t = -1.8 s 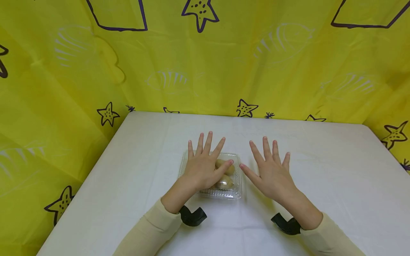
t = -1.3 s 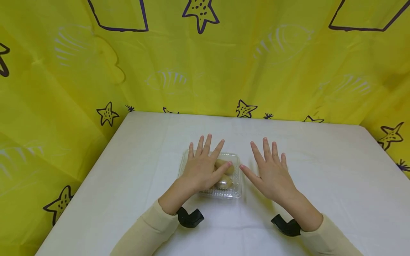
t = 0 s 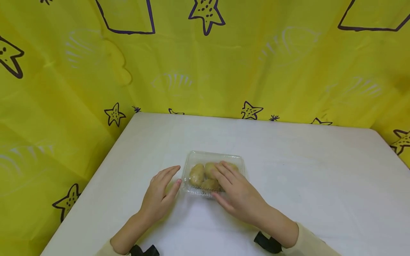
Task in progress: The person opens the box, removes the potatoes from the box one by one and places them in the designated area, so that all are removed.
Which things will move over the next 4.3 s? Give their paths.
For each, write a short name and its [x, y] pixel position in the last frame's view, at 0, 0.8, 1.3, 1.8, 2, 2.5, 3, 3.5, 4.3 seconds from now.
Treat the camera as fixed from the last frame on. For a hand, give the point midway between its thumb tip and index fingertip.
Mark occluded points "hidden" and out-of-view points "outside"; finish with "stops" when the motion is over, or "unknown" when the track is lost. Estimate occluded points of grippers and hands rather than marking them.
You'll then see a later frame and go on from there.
left hand: [183, 175] [185, 184] [185, 188] [186, 190] stops
right hand: [214, 183] [214, 186] [215, 187] [215, 187] [215, 187] [216, 187] [220, 187] [227, 190] [234, 190]

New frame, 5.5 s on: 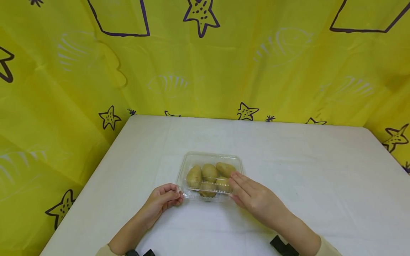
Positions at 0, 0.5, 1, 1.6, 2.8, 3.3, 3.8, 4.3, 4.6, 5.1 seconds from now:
clear plastic clamshell box: [210, 176] [210, 175] [210, 175] [211, 174] [212, 168] [212, 162] [213, 160] [213, 160] [213, 163] [213, 163]
right hand: [234, 188] [241, 184] [241, 172] [240, 162] [241, 154] [240, 147] [240, 146] [240, 148] [239, 150] [239, 153]

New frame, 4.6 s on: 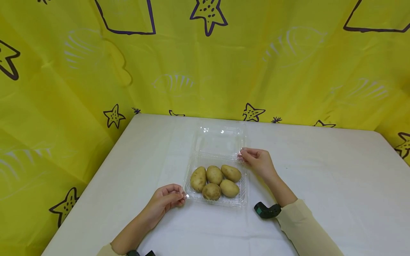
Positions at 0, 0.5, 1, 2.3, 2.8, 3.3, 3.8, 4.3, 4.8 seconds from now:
right hand: [245, 152] [244, 155] [244, 153] [237, 166] [235, 174] stops

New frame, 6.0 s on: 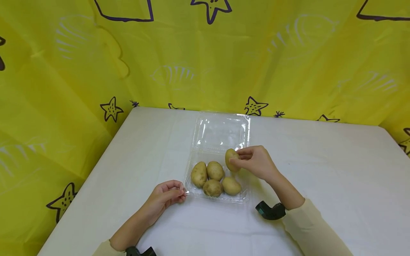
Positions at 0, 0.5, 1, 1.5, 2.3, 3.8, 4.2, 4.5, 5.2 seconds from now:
oblong yellow potato: [233, 160] [241, 158] [252, 156] [259, 158] [261, 166] [267, 167] stops
right hand: [236, 159] [245, 156] [258, 153] [264, 156] [265, 162] [272, 166] [273, 162] [274, 158] [252, 166]

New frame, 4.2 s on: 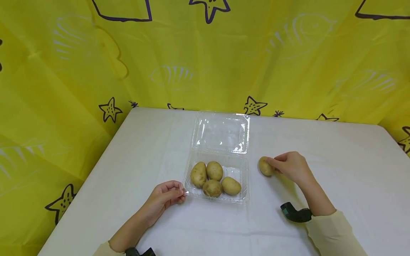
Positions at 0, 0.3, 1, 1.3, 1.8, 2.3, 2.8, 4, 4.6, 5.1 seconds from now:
small oval yellow potato: [231, 186] [231, 186] [231, 186] [231, 186] [231, 186] [231, 186] [229, 185] [227, 184] [228, 181] [237, 173]
right hand: [272, 162] [274, 158] [252, 165] [245, 172] [237, 177] [236, 186] [233, 190] [235, 191] [235, 186] [239, 181]

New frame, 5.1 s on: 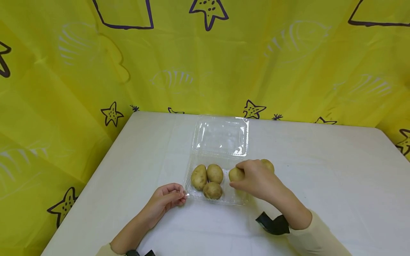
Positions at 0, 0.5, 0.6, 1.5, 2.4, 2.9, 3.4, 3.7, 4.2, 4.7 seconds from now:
small oval yellow potato: [237, 175] [248, 170] [252, 169] [278, 164] [284, 166] stops
right hand: [239, 183] [248, 178] [252, 177] [274, 166] [285, 168] stops

